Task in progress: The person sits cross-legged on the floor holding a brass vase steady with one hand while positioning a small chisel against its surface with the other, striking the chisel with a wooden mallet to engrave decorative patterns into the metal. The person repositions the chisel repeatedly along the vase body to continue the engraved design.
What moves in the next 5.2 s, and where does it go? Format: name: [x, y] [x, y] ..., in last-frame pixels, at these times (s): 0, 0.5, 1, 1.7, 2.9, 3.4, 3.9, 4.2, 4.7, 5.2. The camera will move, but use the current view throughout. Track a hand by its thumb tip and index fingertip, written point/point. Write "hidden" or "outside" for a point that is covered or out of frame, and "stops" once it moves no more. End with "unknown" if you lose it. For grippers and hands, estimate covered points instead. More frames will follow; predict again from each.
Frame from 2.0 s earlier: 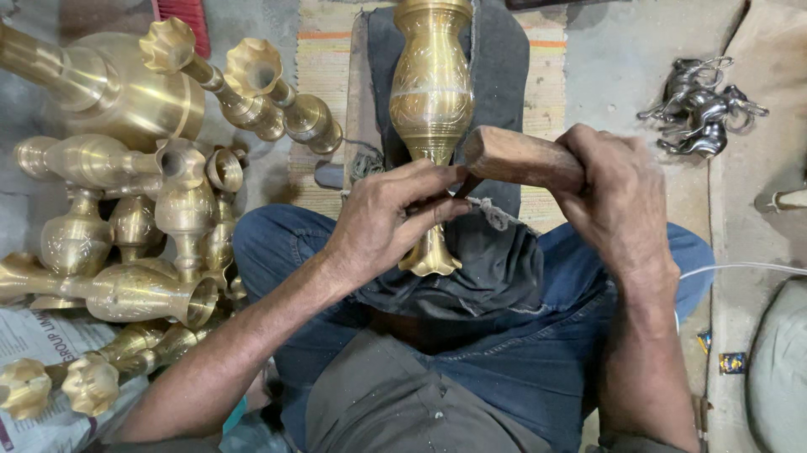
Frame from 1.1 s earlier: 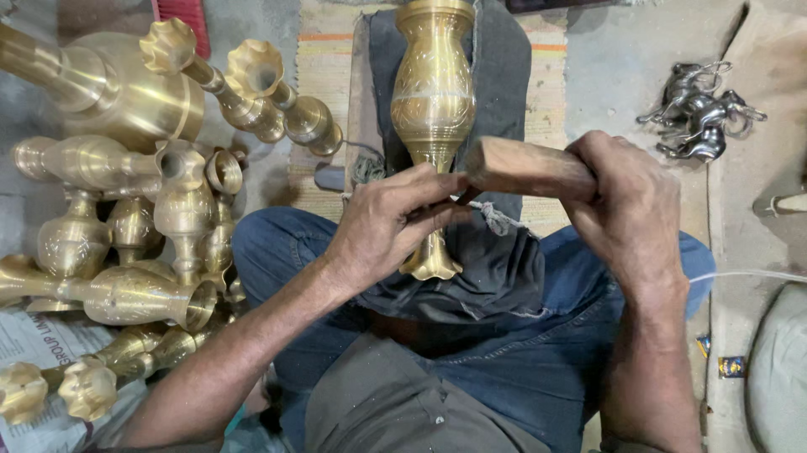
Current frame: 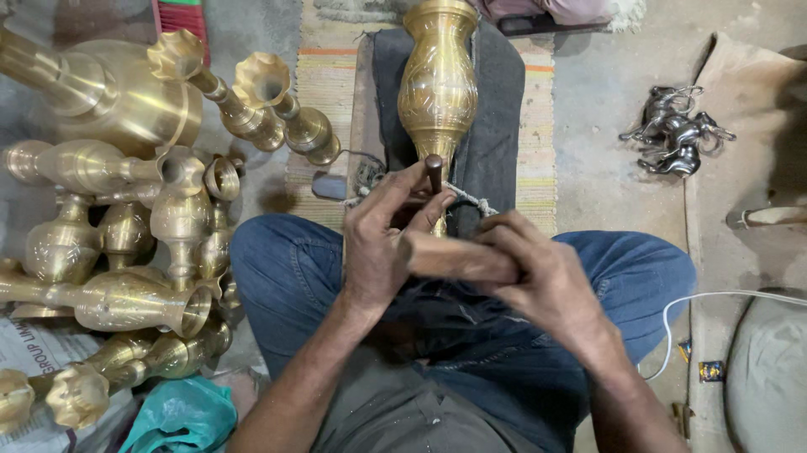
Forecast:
wooden mallet: [485, 264] [569, 114] [568, 102] [567, 116] [626, 79] [592, 88] [572, 101] [556, 137] [560, 130] [561, 109]
right hand: [481, 273]/[490, 242] [564, 134]/[563, 90] [562, 123]/[586, 93] [564, 132]/[590, 95] [564, 119]/[596, 105] [562, 134]/[592, 106] [554, 151]/[580, 122] [550, 140]/[580, 110] [560, 135]/[582, 108] [549, 133]/[585, 109]

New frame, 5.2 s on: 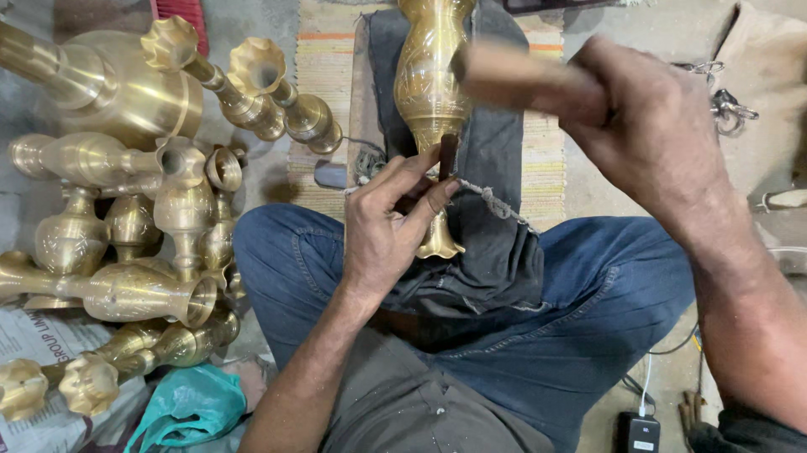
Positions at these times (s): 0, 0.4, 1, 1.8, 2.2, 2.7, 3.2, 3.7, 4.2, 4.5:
wooden mallet: [567, 91] [555, 124] [567, 92] [566, 84] [557, 116] [587, 71] [468, 271] [492, 252] [563, 133] [473, 271]
small metal chisel: [446, 161] [446, 166] [447, 163] [448, 166] [447, 167] [447, 170] [368, 162] [434, 165] [450, 168] [411, 166]
left hand: [454, 191]/[439, 149] [454, 191]/[442, 149] [454, 193]/[443, 150] [455, 196]/[449, 152] [453, 197]/[448, 157] [453, 199]/[446, 162] [382, 172]/[372, 138] [448, 192]/[437, 148] [455, 196]/[443, 155] [428, 183]/[418, 149]
right hand: [555, 117]/[592, 91] [557, 133]/[574, 97] [550, 134]/[570, 104] [543, 131]/[559, 78] [553, 134]/[580, 99] [554, 126]/[581, 97] [467, 280]/[457, 240] [480, 265]/[480, 229] [555, 156]/[570, 116] [483, 267]/[462, 234]

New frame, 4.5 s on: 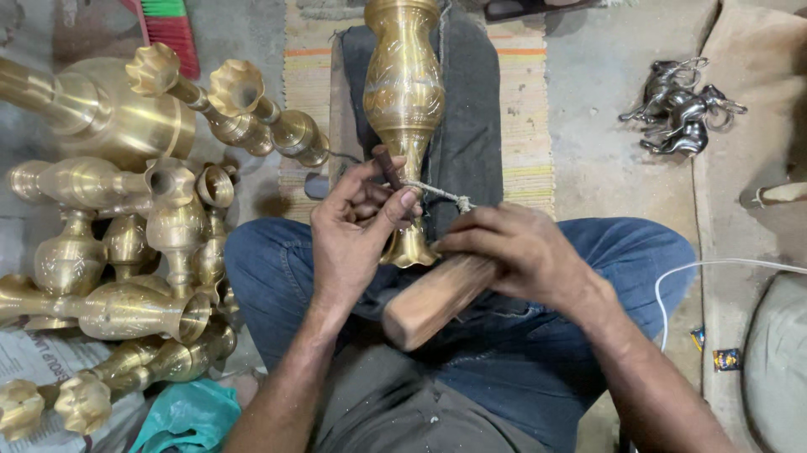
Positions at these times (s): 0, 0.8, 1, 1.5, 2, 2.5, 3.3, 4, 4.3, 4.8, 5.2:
wooden mallet: [460, 279] [577, 116] [551, 103] [509, 97] [517, 116] [521, 109] [526, 121] [527, 114] [532, 84] [539, 76] [529, 97]
small metal chisel: [393, 177] [395, 182] [410, 178] [409, 174] [424, 185] stops
left hand: [411, 194]/[400, 160] [411, 201]/[398, 164] [424, 201]/[411, 163] [427, 199]/[411, 165] [438, 204]/[420, 169] [437, 205]/[418, 168] [435, 205]/[421, 167] stops
right hand: [470, 275]/[447, 243] [534, 157]/[574, 136] [531, 125]/[553, 82] [504, 115]/[514, 74] [527, 124]/[520, 76] [527, 126]/[533, 83] [532, 136]/[539, 99] [533, 131]/[541, 93] [527, 132]/[535, 94] [532, 129]/[541, 90] [528, 139]/[539, 102]

